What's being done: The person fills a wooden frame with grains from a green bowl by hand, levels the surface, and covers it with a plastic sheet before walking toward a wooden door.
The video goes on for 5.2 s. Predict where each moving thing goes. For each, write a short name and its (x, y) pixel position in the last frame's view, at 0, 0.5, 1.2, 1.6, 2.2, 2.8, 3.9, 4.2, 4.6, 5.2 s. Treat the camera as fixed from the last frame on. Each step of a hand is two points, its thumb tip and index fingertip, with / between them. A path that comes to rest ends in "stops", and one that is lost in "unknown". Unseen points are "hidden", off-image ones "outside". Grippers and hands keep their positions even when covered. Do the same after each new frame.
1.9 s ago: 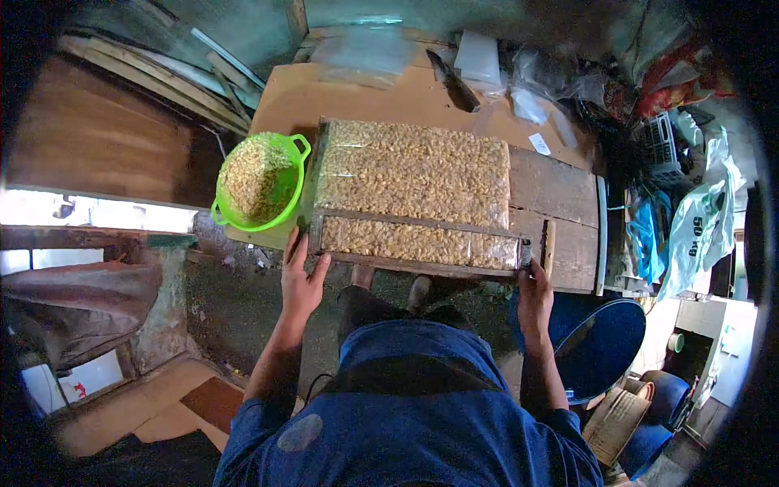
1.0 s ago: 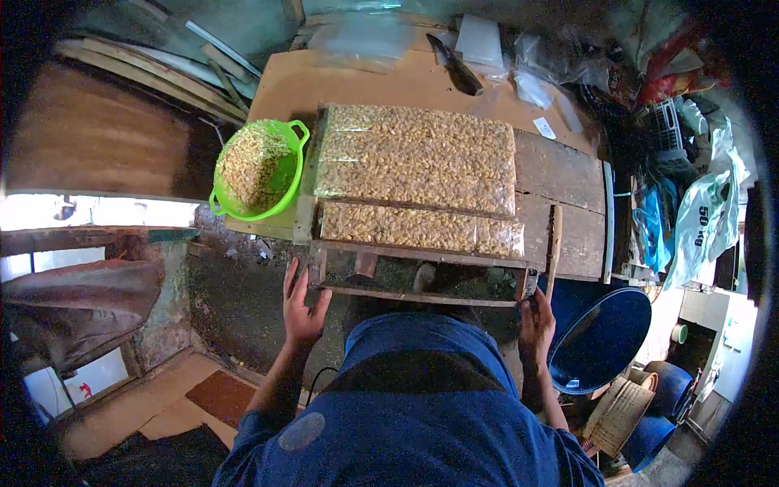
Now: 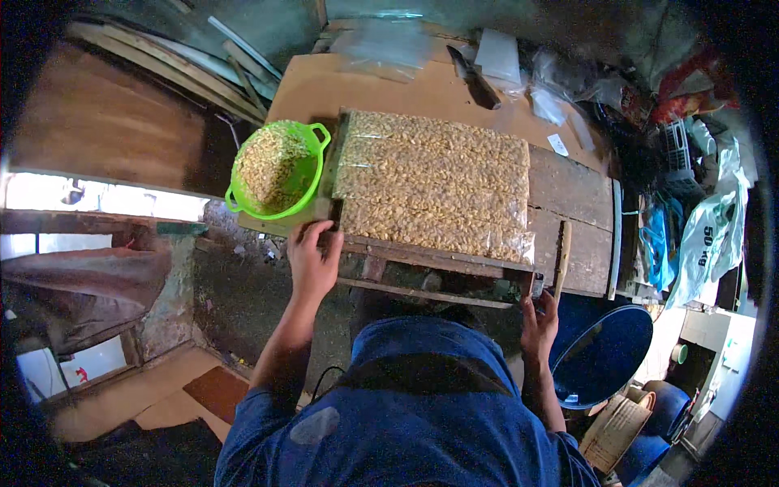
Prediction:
rectangular wooden mold frame: (435, 276) (435, 274) (431, 276) (428, 292) (453, 305) (545, 224) (577, 193) (552, 128) (520, 128) (566, 183)
left hand: (341, 235)/(329, 225) (345, 220)/(336, 221) (330, 225)/(318, 224) (336, 277)/(319, 261) (394, 273)/(382, 244) (376, 280)/(364, 247) (326, 276)/(314, 252) (314, 262)/(306, 241) (347, 230)/(338, 225) (339, 221)/(330, 223)
right hand: (526, 300)/(537, 291) (527, 300)/(539, 290) (527, 298)/(537, 291) (527, 313)/(541, 307) (518, 323)/(526, 304) (560, 242)/(565, 241) (592, 212)/(597, 209) (573, 145)/(579, 140) (545, 142)/(552, 136) (586, 211)/(593, 205)

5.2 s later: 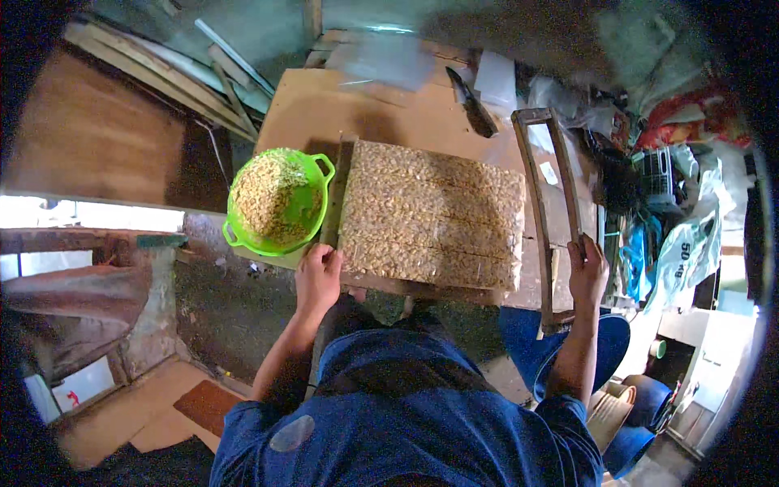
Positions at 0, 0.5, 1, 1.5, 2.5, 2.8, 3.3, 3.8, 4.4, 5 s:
rectangular wooden mold frame: (556, 215) (565, 246) (570, 259) (573, 269) (427, 89) (401, 89) (402, 97) stops
flat wooden stick: (553, 286) (553, 286) (553, 286) (553, 286) (553, 286) (553, 286) (553, 286) (553, 286) (564, 300) (502, 363)
left hand: (341, 253)/(331, 254) (332, 256)/(324, 258) (361, 289)/(354, 273) (415, 303)/(410, 282) (308, 339)/(301, 340) (301, 357)/(301, 360) (289, 336)/(291, 337) (306, 329)/(306, 331) (388, 333)/(385, 321) (479, 363)/(472, 352)
right hand: (574, 243)/(580, 236) (579, 274)/(588, 268) (581, 289)/(591, 282) (582, 297)/(593, 290) (472, 91)/(475, 90) (437, 88)/(439, 83) (443, 94)/(446, 85) (573, 281)/(578, 282) (555, 334)/(546, 337) (520, 372)/(517, 364)

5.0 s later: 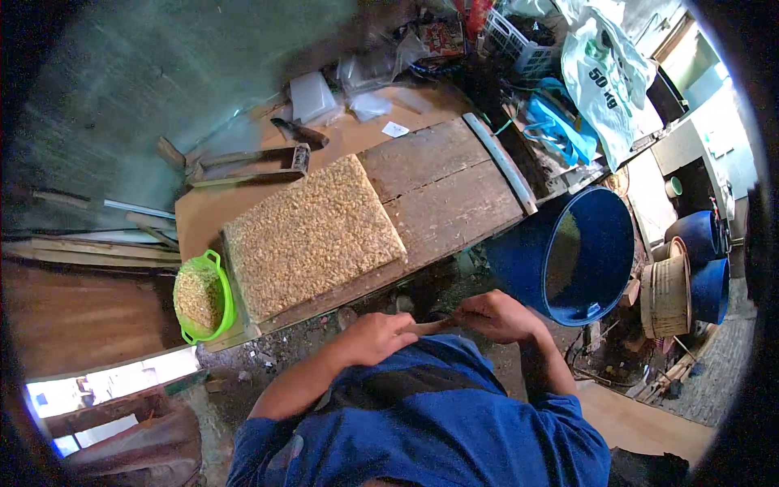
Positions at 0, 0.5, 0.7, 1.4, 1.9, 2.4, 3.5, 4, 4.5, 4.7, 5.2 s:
flat wooden stick: (432, 326) (431, 240) (411, 150) (327, 137) (314, 134) stops
left hand: (415, 338)/(408, 331) (347, 348)/(352, 357) (329, 361)/(337, 366) (255, 393)/(255, 384) (187, 326)/(178, 318) (207, 343)/(196, 326) (270, 352)/(252, 325) (252, 371)/(239, 346) (292, 404)/(272, 401) (306, 411)/(293, 403) (301, 383)/(295, 368)
right hand: (462, 323)/(459, 317) (490, 233)/(486, 247) (456, 168)/(449, 180) (358, 138)/(361, 142) (392, 140)/(391, 143) (412, 219)/(400, 209) (308, 333)/(280, 331) (265, 342)/(244, 338) (222, 329)/(210, 322) (288, 362)/(281, 355) (435, 342)/(424, 335)

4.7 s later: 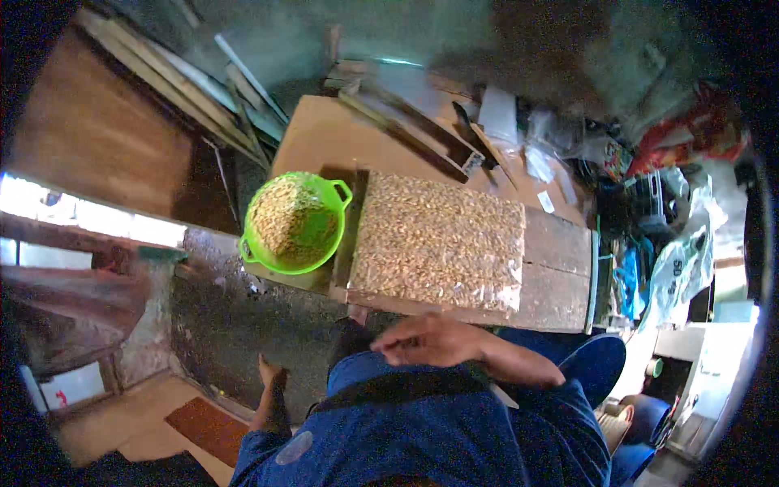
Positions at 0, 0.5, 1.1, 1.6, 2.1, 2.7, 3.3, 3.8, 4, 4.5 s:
wooden door with wire mesh and black plastic: (134, 460) (134, 460) (134, 460) (134, 460) (134, 460) outside outside outside outside (179, 474)
left hand: (280, 362)/(269, 348) (300, 339)/(300, 321) (313, 314)/(315, 297) (300, 291)/(300, 290) (342, 299)/(341, 297) (377, 358)/(383, 355) (379, 348)/(384, 344) (385, 329)/(388, 323) (392, 338)/(395, 332) (401, 342)/(399, 339)
right hand: (391, 357)/(376, 343) (456, 379)/(449, 368) (475, 398)/(477, 398) (370, 440)/(364, 445) (338, 484)/(331, 482) outside outside outside outside (314, 441)/(310, 447)

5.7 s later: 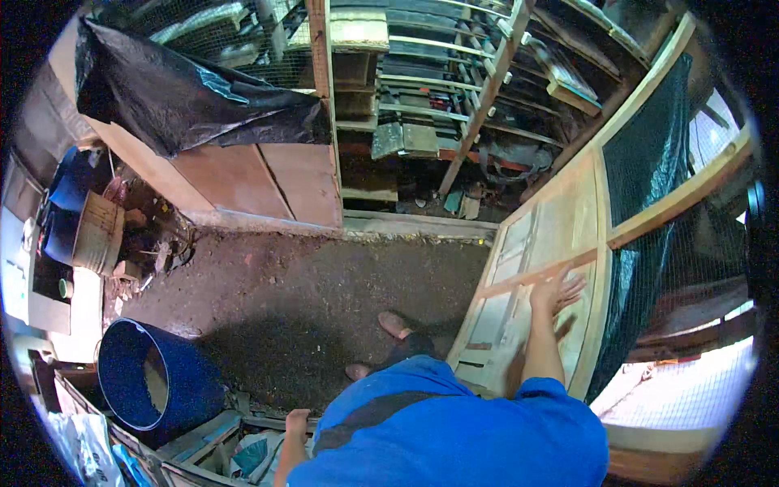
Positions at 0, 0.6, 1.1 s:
wooden door with wire mesh and black plastic: (615, 243) (624, 268) (634, 272)
left hand: (311, 412)/(311, 413) (304, 372)/(305, 371) (314, 376)/(313, 375)
right hand: (544, 278)/(573, 263) (583, 271)/(613, 274) (578, 271)/(605, 275)

